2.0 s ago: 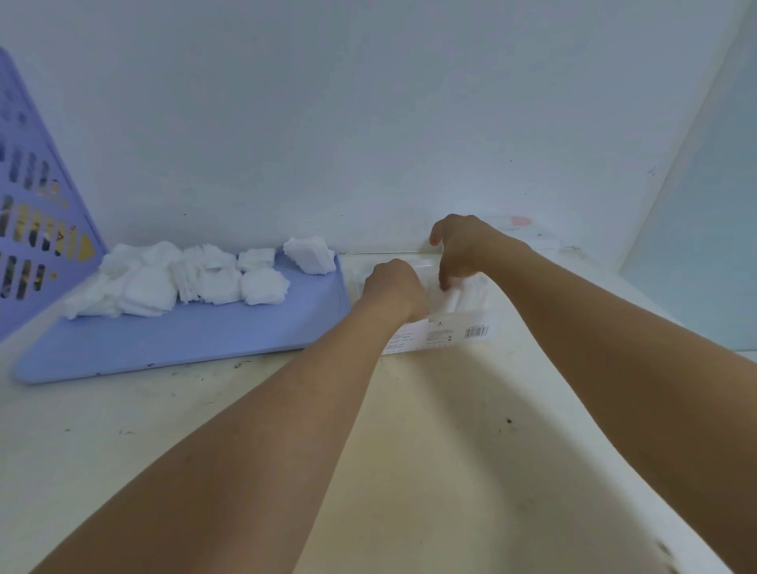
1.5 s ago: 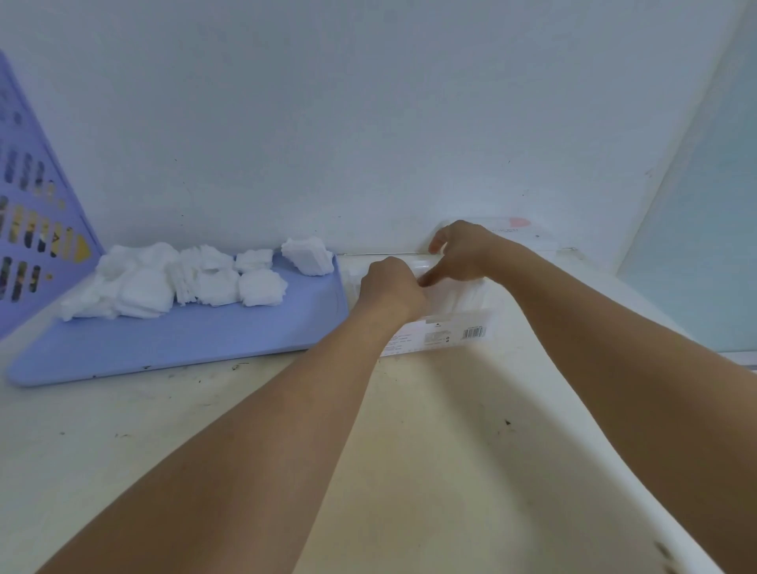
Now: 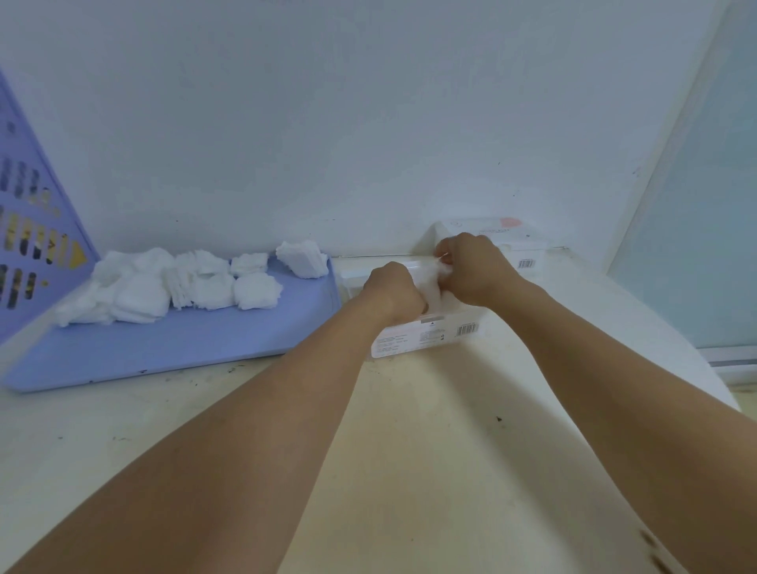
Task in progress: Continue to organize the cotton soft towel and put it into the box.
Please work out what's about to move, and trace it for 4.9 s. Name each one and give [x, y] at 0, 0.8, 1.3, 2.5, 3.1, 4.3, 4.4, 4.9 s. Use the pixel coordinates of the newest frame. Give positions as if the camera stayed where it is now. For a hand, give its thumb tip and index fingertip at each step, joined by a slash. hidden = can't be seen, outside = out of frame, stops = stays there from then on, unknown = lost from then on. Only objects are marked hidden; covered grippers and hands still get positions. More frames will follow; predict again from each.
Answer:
white cotton pad stack: [257, 291] [250, 290] [243, 282] [236, 285] [252, 294] [245, 282] stops
left hand: [419, 307]/[406, 302] [170, 307]/[175, 298] [210, 295]/[192, 282] [236, 297]/[259, 288] [236, 291]/[264, 288] [234, 301]/[257, 275] stops
right hand: [449, 276]/[438, 270] [258, 274]/[265, 275] [240, 301]/[237, 290] [240, 261]/[237, 258] [258, 274]/[249, 275] [251, 274]/[252, 260] [250, 270]/[252, 260] [251, 263]/[251, 247]

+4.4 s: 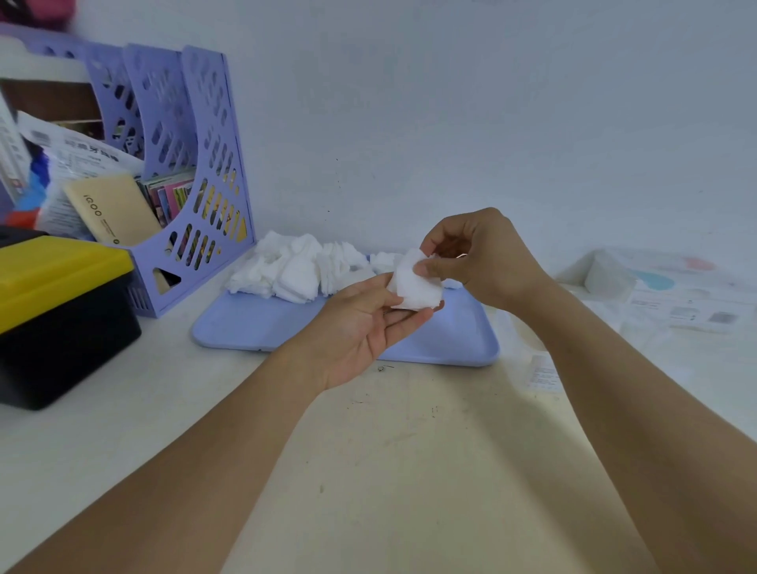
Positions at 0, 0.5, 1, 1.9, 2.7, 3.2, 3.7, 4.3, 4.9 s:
left hand: [405, 298]/[425, 277] [406, 300]/[422, 276] [400, 309]/[417, 288] [396, 305]/[414, 284] [400, 303]/[417, 279] [398, 280]/[420, 279] [397, 294]/[417, 282] stops
right hand: [420, 270]/[426, 261] [423, 264]/[425, 247] [423, 256]/[418, 250] [454, 219]/[456, 210] [429, 250]/[428, 247] [429, 255]/[428, 249] [437, 240]/[428, 238] [431, 251]/[429, 241] [410, 273]/[411, 259]

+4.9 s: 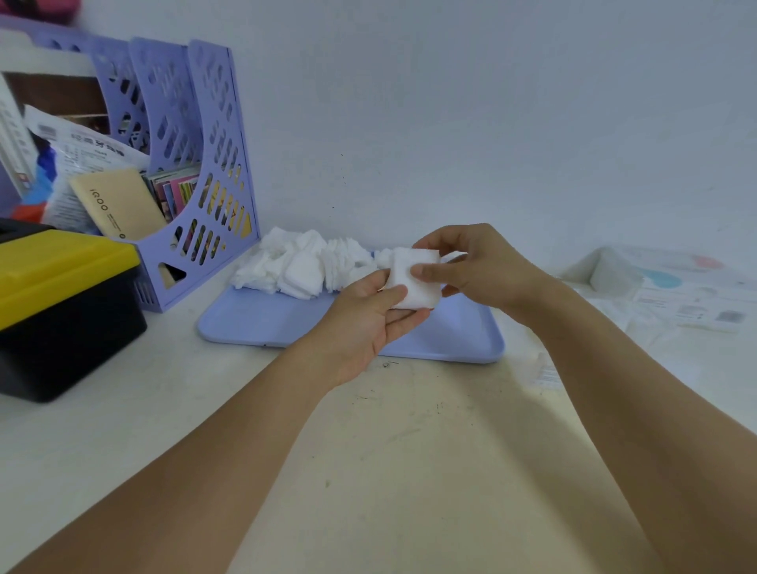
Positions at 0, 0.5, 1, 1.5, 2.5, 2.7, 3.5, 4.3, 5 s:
white cotton pad stack: [414, 278] [401, 272] [405, 273] [398, 278] [269, 244] [274, 246] [381, 291] [385, 285] [390, 291]
white cotton pad stack: [358, 271] hidden hidden hidden [367, 279] [367, 283] [383, 254] [387, 265] [391, 252]
left hand: [404, 289]/[417, 271] [389, 262]/[409, 258] [385, 267]/[402, 260] [399, 290]/[407, 267] [279, 250]/[276, 249] [290, 253]/[289, 253] [378, 274]/[389, 271] [384, 296]/[393, 275] [380, 290]/[398, 279]
right hand: [416, 269]/[417, 256] [419, 277]/[411, 253] [411, 275]/[407, 252] [410, 250]/[417, 218] [363, 257]/[380, 268] [356, 280]/[371, 278] [381, 259]/[383, 270] [385, 272]/[385, 245] [402, 235]/[396, 235]

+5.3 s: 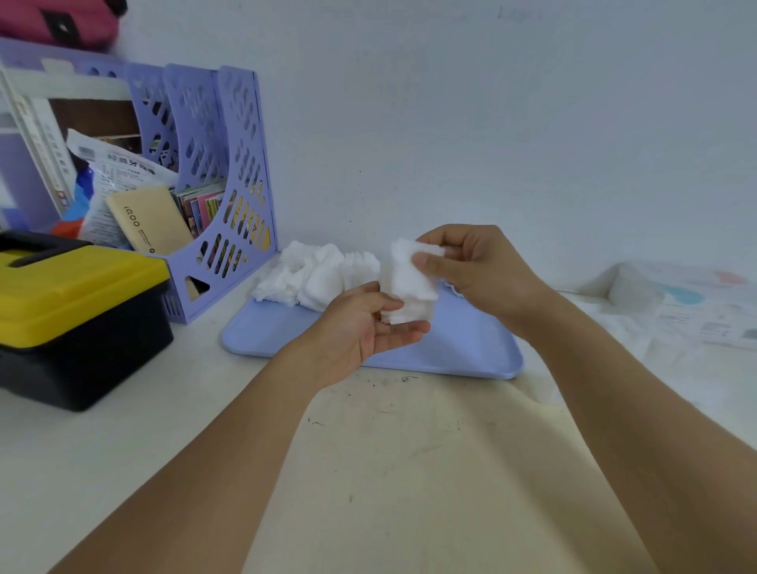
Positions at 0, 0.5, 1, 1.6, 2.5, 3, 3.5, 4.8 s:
white cotton pad stack: [408, 308] [404, 301] [432, 306] [577, 340] [576, 361] hidden hidden hidden
white cotton pad stack: [412, 270] [404, 295] [433, 302] [577, 337] [576, 361] hidden hidden hidden
white cotton pad bundle: [358, 270] [358, 270] [358, 270] [358, 270] [358, 270] [357, 273] [355, 276] [368, 302]
left hand: [398, 307]/[412, 293] [404, 293]/[414, 292] [443, 315]/[418, 283] [596, 379]/[557, 355] [592, 374]/[555, 365] [386, 250]/[384, 244] [313, 293]/[310, 279] [363, 282]/[382, 284]
right hand: [422, 258]/[417, 259] [406, 256]/[417, 223] [421, 305]/[422, 294] [556, 309]/[599, 322] [565, 338]/[588, 350] [441, 261]/[448, 257] [352, 287]/[382, 266] [379, 295]/[365, 254]

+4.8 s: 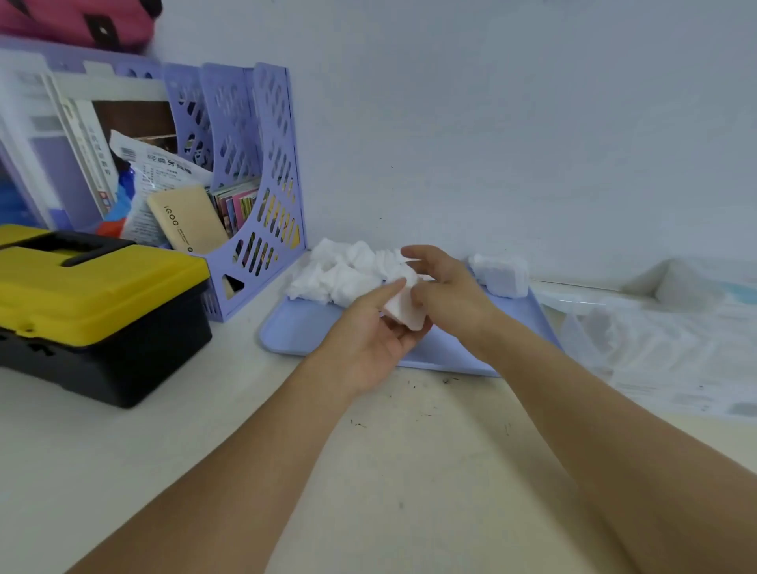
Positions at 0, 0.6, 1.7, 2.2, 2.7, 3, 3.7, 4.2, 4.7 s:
white cotton pad bundle: [406, 301] [409, 294] [419, 290] [426, 287] [410, 294] stops
left hand: [403, 281]/[421, 283] [413, 280]/[427, 285] [412, 285]/[418, 285] [407, 287]/[420, 282] [418, 268]/[430, 282] [404, 273]/[420, 273] [401, 269]/[425, 272] [401, 271]/[424, 279] [419, 273]/[438, 278]
right hand: [418, 294]/[403, 252] [403, 332]/[420, 287] [408, 319]/[421, 279] [417, 312]/[432, 275] [395, 330]/[412, 283] [412, 323]/[421, 280] [408, 298]/[417, 291] [404, 324]/[415, 289] [380, 330]/[384, 256]

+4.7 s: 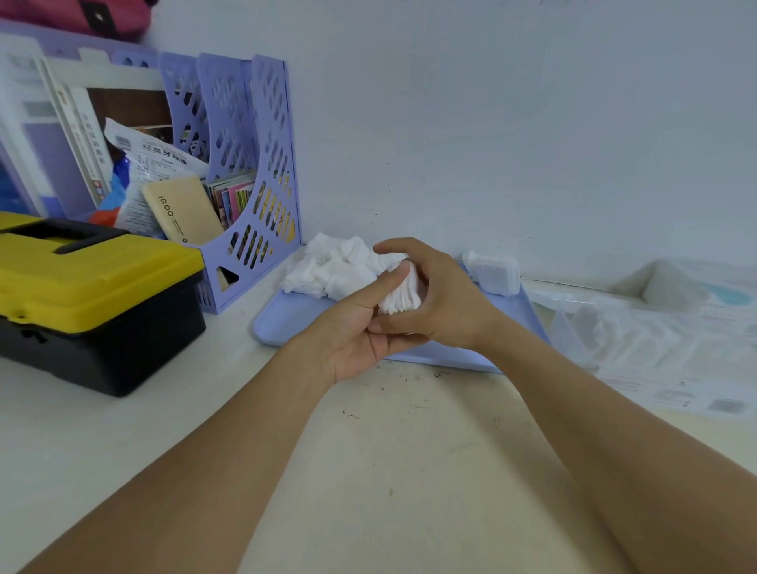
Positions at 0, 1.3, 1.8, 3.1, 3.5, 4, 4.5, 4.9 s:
white cotton pad bundle: [400, 290] [303, 269] [384, 304] [395, 298] [270, 250] [271, 263] [272, 258] [409, 288]
small white cotton pad stack: [384, 260] [383, 262] [397, 265] [395, 292] [269, 246] [270, 259] [271, 254] [410, 284]
folded white cotton pads: [348, 279] [348, 279] [348, 279] [348, 279] [348, 279] [340, 283] [351, 271] [479, 274]
left hand: [412, 268]/[431, 273] [305, 259]/[308, 255] [377, 280]/[386, 293] [386, 264]/[396, 279] [281, 239]/[267, 248] [275, 255]/[265, 260] [278, 247]/[268, 256] [415, 281]/[415, 276]
right hand: [373, 323]/[378, 250] [384, 259]/[390, 252] [396, 255]/[389, 258] [381, 234]/[373, 248] [361, 285]/[380, 276] [324, 278]/[355, 278] [345, 268]/[358, 266] [466, 285]/[452, 275]

